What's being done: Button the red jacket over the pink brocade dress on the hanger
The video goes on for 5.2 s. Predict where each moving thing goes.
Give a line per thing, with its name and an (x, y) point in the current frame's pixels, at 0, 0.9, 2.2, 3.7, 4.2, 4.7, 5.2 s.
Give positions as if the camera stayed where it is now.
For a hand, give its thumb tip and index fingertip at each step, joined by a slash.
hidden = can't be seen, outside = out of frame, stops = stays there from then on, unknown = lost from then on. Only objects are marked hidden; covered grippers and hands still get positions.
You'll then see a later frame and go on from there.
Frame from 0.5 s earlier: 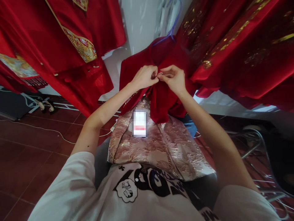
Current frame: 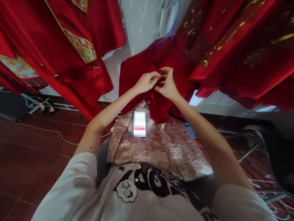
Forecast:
left hand: (157, 79)/(159, 80) (143, 91)/(136, 88) (138, 85)/(138, 85) (136, 91)/(138, 88) (136, 89)/(137, 86) (135, 101)/(134, 98) (134, 103)/(132, 101)
right hand: (152, 84)/(157, 68) (146, 92)/(156, 79) (138, 85)/(138, 86) (141, 87)/(139, 87) (147, 95)/(145, 92) (148, 106)/(149, 101) (150, 106)/(153, 102)

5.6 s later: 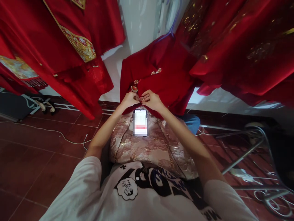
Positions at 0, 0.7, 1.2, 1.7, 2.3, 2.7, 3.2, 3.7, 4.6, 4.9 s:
left hand: (138, 103)/(139, 101) (137, 102)/(140, 101) (139, 102)/(138, 99) (140, 102)/(139, 101) (141, 101)/(141, 101) (141, 100)/(141, 101) (139, 100)/(141, 100) (140, 102)/(141, 102) (141, 100)/(141, 101) (141, 93)/(140, 91)

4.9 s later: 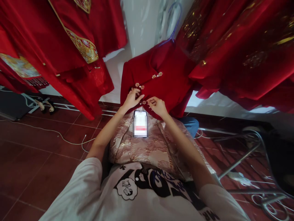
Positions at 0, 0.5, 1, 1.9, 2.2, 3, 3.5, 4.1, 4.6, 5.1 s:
red jacket with floral buttons: (158, 79) (158, 79) (158, 79) (158, 79) (158, 80) (159, 65) (161, 67) (174, 111) stops
pink brocade dress: (152, 143) (152, 143) (152, 143) (152, 143) (152, 143) (152, 143) (154, 125) (154, 126) (154, 128) (154, 130)
left hand: (142, 95)/(141, 93) (142, 83)/(141, 85) (156, 83)/(154, 84) (158, 67)/(159, 64) (154, 73)/(155, 72) (129, 66)/(127, 61) unknown
right hand: (148, 103)/(146, 102) (148, 103)/(147, 103) (149, 104)/(149, 104) (161, 79)/(161, 76) (156, 58)/(155, 58) (183, 69)/(184, 73) (182, 73)/(196, 75) (193, 69)/(191, 67) unknown

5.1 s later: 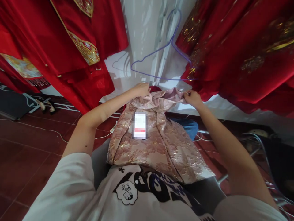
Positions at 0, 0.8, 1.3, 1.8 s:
left hand: (151, 87)/(151, 86) (159, 83)/(160, 86) (168, 83)/(168, 86) (125, 69)/(125, 66)
right hand: (183, 94)/(183, 95) (206, 83)/(204, 84) (204, 62)/(200, 61) (196, 62)/(195, 64)

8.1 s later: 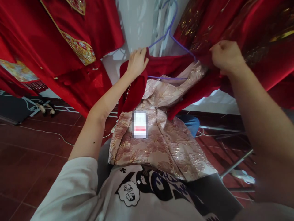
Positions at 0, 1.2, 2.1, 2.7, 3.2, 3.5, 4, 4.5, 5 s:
red jacket with floral buttons: (158, 69) (159, 73) (158, 74) (157, 77) stops
left hand: (144, 60)/(148, 59) (145, 63)/(147, 56) (156, 66)/(153, 64) (153, 75)/(151, 75) (153, 78)/(153, 76) (154, 79)/(153, 78) (154, 79)/(153, 78) (157, 75)/(157, 79) (131, 87)/(132, 86)
right hand: (213, 49)/(205, 52) (156, 84)/(161, 85) (157, 64)/(161, 62) (151, 76)/(155, 73) (152, 73)/(155, 71) (153, 74)/(155, 72) (152, 77)/(156, 72) (149, 85)/(155, 70) (169, 90)/(172, 89)

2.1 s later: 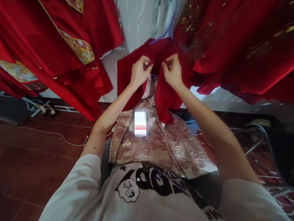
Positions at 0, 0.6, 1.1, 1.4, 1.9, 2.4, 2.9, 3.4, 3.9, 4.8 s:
left hand: (155, 64)/(152, 62) (153, 74)/(150, 73) (153, 77)/(153, 74) (153, 77)/(153, 76) (154, 78)/(152, 77) (157, 73)/(157, 78) (131, 86)/(132, 85) (136, 91)/(139, 85) (138, 90)/(140, 87) (138, 87)/(139, 85)
right hand: (157, 62)/(160, 60) (150, 74)/(155, 71) (151, 71)/(154, 70) (153, 73)/(155, 70) (151, 75)/(156, 71) (148, 83)/(155, 69) (168, 88)/(172, 87) (148, 88)/(154, 82) (140, 86)/(145, 82) (142, 85)/(144, 84)

